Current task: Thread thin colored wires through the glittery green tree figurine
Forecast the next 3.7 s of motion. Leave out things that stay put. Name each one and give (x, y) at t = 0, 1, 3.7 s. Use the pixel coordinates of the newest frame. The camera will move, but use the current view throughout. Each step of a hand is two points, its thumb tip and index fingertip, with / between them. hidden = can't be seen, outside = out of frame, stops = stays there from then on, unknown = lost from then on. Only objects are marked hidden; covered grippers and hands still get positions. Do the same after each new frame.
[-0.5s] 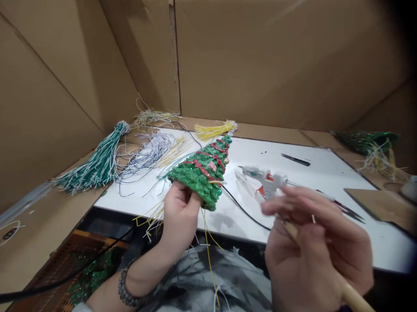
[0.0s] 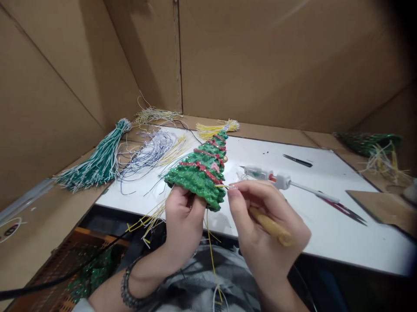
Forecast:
glittery green tree figurine: (203, 172) (216, 174) (221, 182)
wooden-handled awl: (262, 220) (261, 215) (223, 222)
thin yellow wire: (210, 245) (214, 248) (191, 255)
left hand: (209, 185)/(207, 183) (218, 190)/(214, 187) (196, 171)/(210, 176)
right hand: (232, 191)/(233, 193) (227, 192)/(231, 195) (234, 257)/(223, 243)

